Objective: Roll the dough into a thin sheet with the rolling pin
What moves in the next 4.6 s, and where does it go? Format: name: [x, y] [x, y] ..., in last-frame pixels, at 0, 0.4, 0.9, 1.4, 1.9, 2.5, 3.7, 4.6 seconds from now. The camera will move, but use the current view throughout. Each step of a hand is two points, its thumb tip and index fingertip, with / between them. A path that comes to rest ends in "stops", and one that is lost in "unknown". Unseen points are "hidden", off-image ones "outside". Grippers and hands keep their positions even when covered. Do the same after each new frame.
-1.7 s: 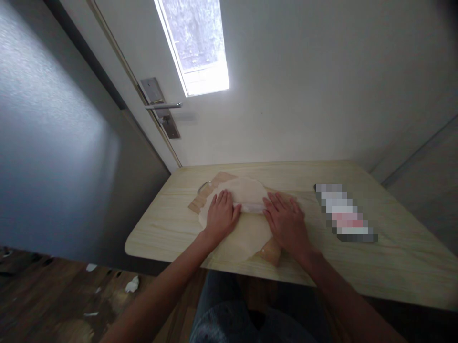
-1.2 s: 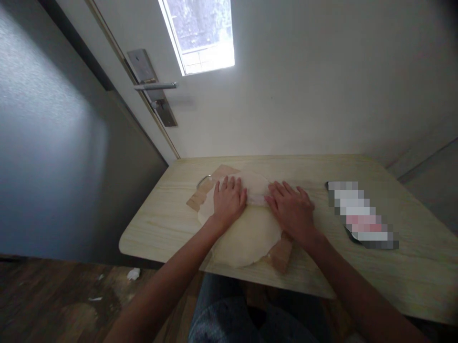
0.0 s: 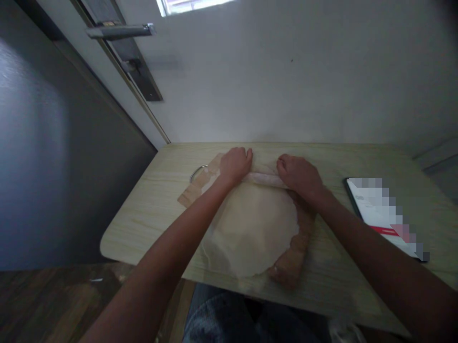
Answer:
wooden rolling pin: [267, 180] [266, 183] [267, 191] [267, 186] [267, 179] [268, 181] [267, 188] [268, 179]
left hand: [251, 149]/[244, 159] [248, 160]/[241, 165] [245, 174]/[240, 173] [247, 165]/[243, 162] [250, 155]/[244, 157] [248, 161]/[242, 164] [247, 171]/[244, 167] [249, 158]/[244, 162]
right hand: [279, 162]/[280, 167] [280, 171]/[280, 175] [280, 185]/[280, 187] [279, 174]/[279, 176] [280, 165]/[280, 169] [280, 169]/[280, 173] [278, 180]/[277, 172] [279, 166]/[279, 171]

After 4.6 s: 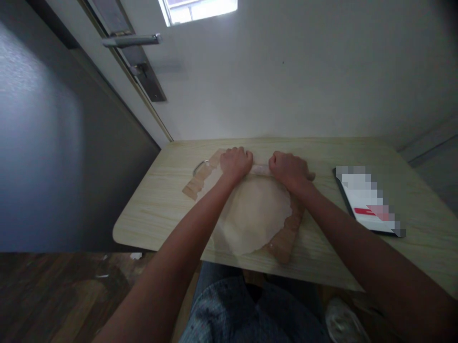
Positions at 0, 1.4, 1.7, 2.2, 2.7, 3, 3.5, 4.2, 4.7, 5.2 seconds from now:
wooden rolling pin: [265, 171] [263, 187] [263, 191] [265, 190] [265, 189] [265, 192] [264, 192] [264, 186] [263, 177] [263, 172]
left hand: [247, 152]/[242, 156] [247, 185]/[243, 183] [246, 195]/[244, 185] [256, 192]/[250, 183] [261, 190]/[249, 178] [254, 188]/[249, 178] [248, 193]/[248, 185] [255, 183]/[249, 174] [252, 161]/[244, 163] [252, 152]/[243, 155]
right hand: [273, 158]/[274, 163] [270, 187]/[271, 188] [269, 195]/[269, 187] [269, 191]/[270, 189] [269, 191]/[270, 187] [269, 193]/[270, 188] [269, 194]/[268, 187] [269, 182]/[266, 173] [269, 165]/[270, 168] [270, 157]/[271, 161]

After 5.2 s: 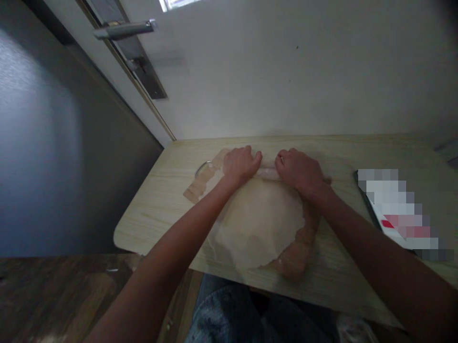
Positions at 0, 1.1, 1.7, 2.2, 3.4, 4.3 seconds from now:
wooden rolling pin: [271, 174] [270, 174] [267, 188] [270, 201] [274, 207] [268, 225]
left hand: [259, 152]/[249, 156] [252, 155]/[247, 153] [250, 178]/[249, 173] [254, 180]/[247, 181] [254, 188]/[254, 176] [248, 226]/[246, 204]
right hand: [279, 158]/[280, 162] [280, 161]/[280, 163] [276, 188]/[273, 183] [292, 187]/[288, 181] [290, 205]/[286, 188] [289, 240]/[282, 214]

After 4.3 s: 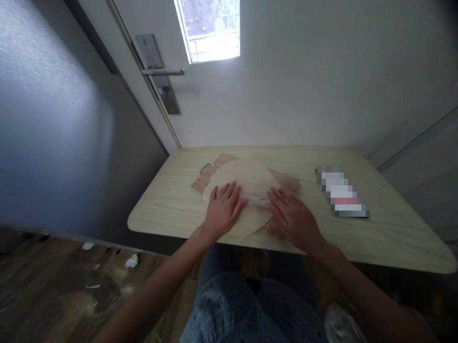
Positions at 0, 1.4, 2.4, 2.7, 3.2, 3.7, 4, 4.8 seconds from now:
wooden rolling pin: [258, 201] [255, 190] [257, 205] [256, 210] [257, 197] [257, 185] [256, 183] [256, 191]
left hand: [243, 201]/[241, 188] [244, 166]/[240, 169] [245, 201]/[243, 187] [245, 211]/[242, 194] [248, 187]/[242, 177] [249, 161]/[244, 168] [250, 157]/[244, 166] [245, 178]/[243, 179]
right hand: [272, 208]/[267, 194] [263, 174]/[265, 167] [266, 205]/[262, 193] [266, 217]/[262, 200] [262, 193]/[261, 179] [260, 169]/[262, 160] [260, 165]/[263, 157] [263, 180]/[263, 177]

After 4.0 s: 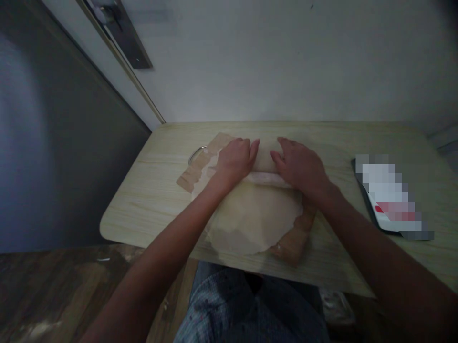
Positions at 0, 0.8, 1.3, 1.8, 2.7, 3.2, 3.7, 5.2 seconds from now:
wooden rolling pin: [266, 179] [265, 193] [264, 196] [266, 183] [260, 155] [262, 156] [261, 171] [263, 153]
left hand: [259, 141]/[249, 153] [251, 175]/[248, 174] [265, 188]/[262, 179] [267, 160]/[263, 159] [262, 129]/[258, 135] [259, 137]/[254, 142] [257, 160]/[249, 151] [258, 125]/[253, 128]
right hand: [272, 153]/[278, 141] [277, 179]/[276, 172] [270, 190]/[268, 176] [270, 162]/[269, 153] [268, 130]/[269, 128] [274, 137]/[272, 140] [271, 162]/[270, 161] [273, 129]/[272, 129]

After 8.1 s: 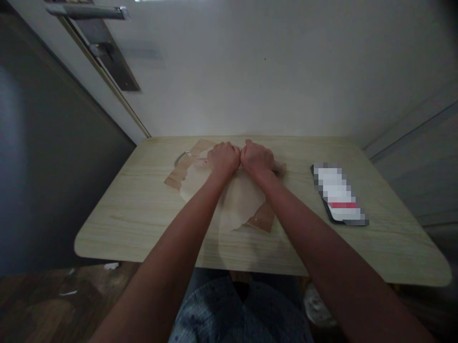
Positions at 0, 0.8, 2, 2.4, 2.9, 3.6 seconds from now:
wooden rolling pin: [239, 166] [239, 159] [236, 174] [236, 175] [237, 167] [238, 157]
left hand: [233, 147]/[230, 151] [233, 139]/[231, 141] [233, 168]/[228, 159] [233, 166]/[229, 161] [232, 150]/[230, 153] [234, 138]/[231, 141]
right hand: [247, 148]/[247, 150] [247, 140]/[245, 142] [242, 170]/[243, 164] [242, 168]/[243, 166] [244, 149]/[245, 154] [245, 138]/[245, 140]

